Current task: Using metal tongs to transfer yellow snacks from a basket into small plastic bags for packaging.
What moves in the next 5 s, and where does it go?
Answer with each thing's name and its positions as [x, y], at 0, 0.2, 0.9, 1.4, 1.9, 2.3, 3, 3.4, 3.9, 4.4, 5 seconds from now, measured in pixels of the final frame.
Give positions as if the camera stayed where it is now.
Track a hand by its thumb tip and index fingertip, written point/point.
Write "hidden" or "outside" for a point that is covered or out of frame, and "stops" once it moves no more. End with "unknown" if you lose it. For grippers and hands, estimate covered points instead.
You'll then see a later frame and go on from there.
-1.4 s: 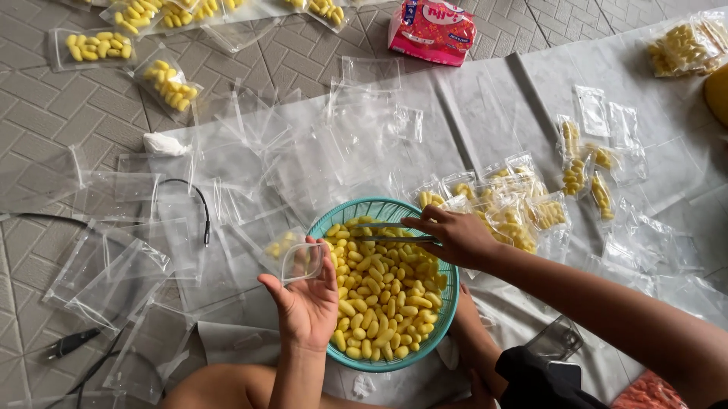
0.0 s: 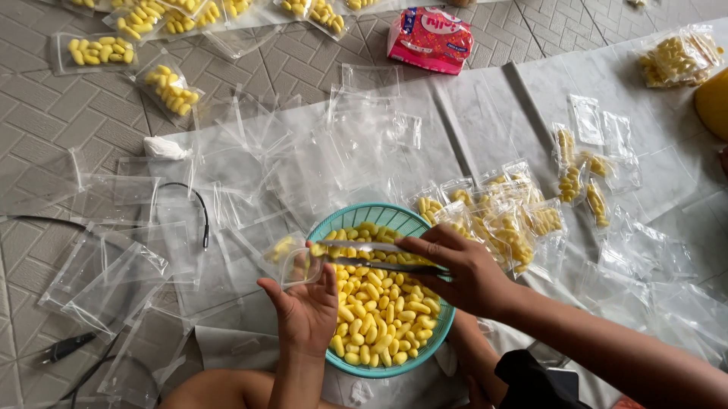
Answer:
metal tongs: [381, 256] [380, 250] [402, 237] [384, 266] [382, 270] [382, 258] [406, 260] [414, 253] [417, 242] [385, 275] [408, 263]
left hand: [262, 282]/[306, 247] [264, 281]/[306, 243] [263, 278]/[306, 245] [277, 271]/[299, 249] [279, 272]/[303, 247] [277, 271]/[298, 250] [278, 271]/[301, 249] [277, 270]/[302, 246] [282, 271]/[304, 248] [280, 278]/[309, 246] [277, 278]/[308, 248]
right hand: [410, 276]/[401, 240] [408, 272]/[397, 235] [421, 249]/[409, 227] [412, 285]/[398, 248] [414, 290]/[399, 252] [411, 280]/[400, 242] [420, 273]/[424, 251] [426, 269]/[435, 247] [427, 256]/[423, 231] [412, 302]/[403, 257] [420, 273]/[420, 253]

